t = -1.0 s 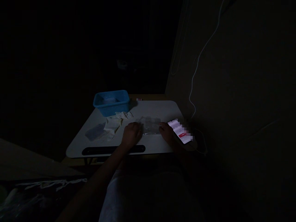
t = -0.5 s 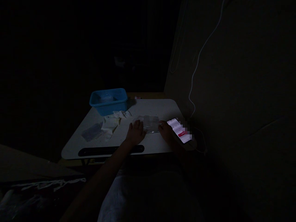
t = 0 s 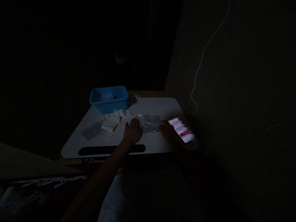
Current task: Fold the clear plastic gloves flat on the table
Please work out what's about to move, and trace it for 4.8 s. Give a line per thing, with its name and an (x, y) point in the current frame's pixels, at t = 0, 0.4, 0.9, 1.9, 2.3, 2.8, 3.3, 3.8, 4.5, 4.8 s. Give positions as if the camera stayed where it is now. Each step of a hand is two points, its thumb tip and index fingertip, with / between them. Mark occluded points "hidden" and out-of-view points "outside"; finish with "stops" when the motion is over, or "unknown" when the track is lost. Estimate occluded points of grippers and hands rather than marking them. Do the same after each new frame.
left hand: (141, 127)/(139, 120) (141, 128)/(139, 120) (141, 128)/(138, 121) (141, 128)/(138, 121) (140, 128)/(136, 121) (148, 126)/(149, 118) (144, 124)/(141, 117) stops
right hand: (161, 126)/(159, 122) (163, 128)/(160, 123) (142, 134)/(142, 125) (149, 126)/(152, 118) (149, 127)/(153, 119) (150, 125)/(153, 119) (150, 125)/(153, 118) (153, 122)/(157, 115) (144, 126)/(147, 118) (149, 124)/(153, 117)

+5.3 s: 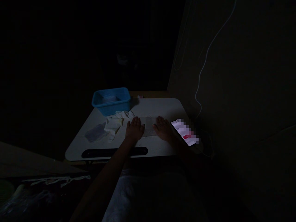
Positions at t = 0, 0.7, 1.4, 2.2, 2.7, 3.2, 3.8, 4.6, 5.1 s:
left hand: (143, 125)/(140, 119) (145, 129)/(145, 121) (147, 129)/(147, 121) (140, 129)/(141, 128) (133, 116)/(134, 120) (141, 124)/(142, 124) (140, 127)/(143, 124) (137, 124)/(137, 125) (144, 134)/(144, 125)
right hand: (153, 125)/(156, 119) (154, 125)/(156, 117) (152, 133)/(152, 134) (152, 125)/(150, 127) (155, 120)/(157, 121) unknown

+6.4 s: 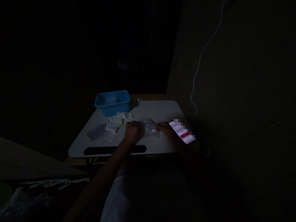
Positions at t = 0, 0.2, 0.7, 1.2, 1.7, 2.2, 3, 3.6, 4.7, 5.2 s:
left hand: (143, 129)/(142, 128) (144, 131)/(141, 125) (138, 129)/(138, 123) (136, 130)/(137, 125) (135, 127)/(135, 125) (137, 128)/(137, 125) (142, 137)/(143, 131) (142, 137)/(143, 131) (141, 136)/(141, 128) (158, 135)/(158, 133)

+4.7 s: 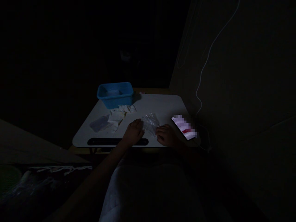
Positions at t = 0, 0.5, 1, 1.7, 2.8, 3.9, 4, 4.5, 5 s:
left hand: (143, 130)/(143, 122) (160, 129)/(160, 128) (145, 128)/(145, 128) (144, 130)/(144, 128) (153, 123)/(149, 123) (155, 125)/(153, 119) (151, 124)/(149, 118) (144, 123)/(140, 116) (144, 123)/(140, 116)
right hand: (159, 136)/(156, 138) (159, 139)/(155, 139) (160, 138)/(154, 136) (159, 123)/(157, 119) (149, 131)/(153, 120) stops

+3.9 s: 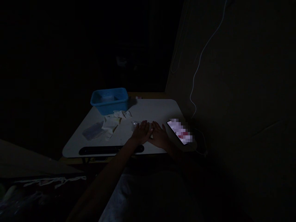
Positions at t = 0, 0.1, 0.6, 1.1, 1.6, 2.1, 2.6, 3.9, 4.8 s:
clear plastic glove: (148, 126) (148, 127) (145, 128) (144, 128) (144, 129) (143, 128) (142, 128) (144, 128) (145, 128)
left hand: (151, 130)/(149, 124) (147, 130)/(145, 123) (139, 129)/(136, 121) (139, 129)/(135, 121) (139, 129)/(135, 121) (139, 129)/(135, 122) (134, 128)/(128, 121) (141, 129)/(137, 122) (141, 130)/(136, 122)

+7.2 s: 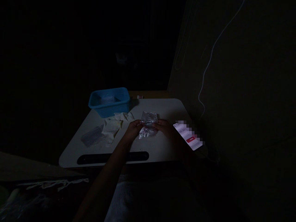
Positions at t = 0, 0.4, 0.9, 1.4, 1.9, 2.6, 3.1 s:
left hand: (145, 124)/(145, 126) (144, 125)/(145, 123) (142, 127)/(144, 126) (142, 125)/(144, 122) (148, 129)/(148, 122) stops
right hand: (153, 124)/(151, 125) (153, 124)/(154, 125) (155, 126)/(153, 127) (155, 124)/(153, 122) (160, 123)/(156, 117) (146, 130)/(145, 122) (146, 129)/(147, 122)

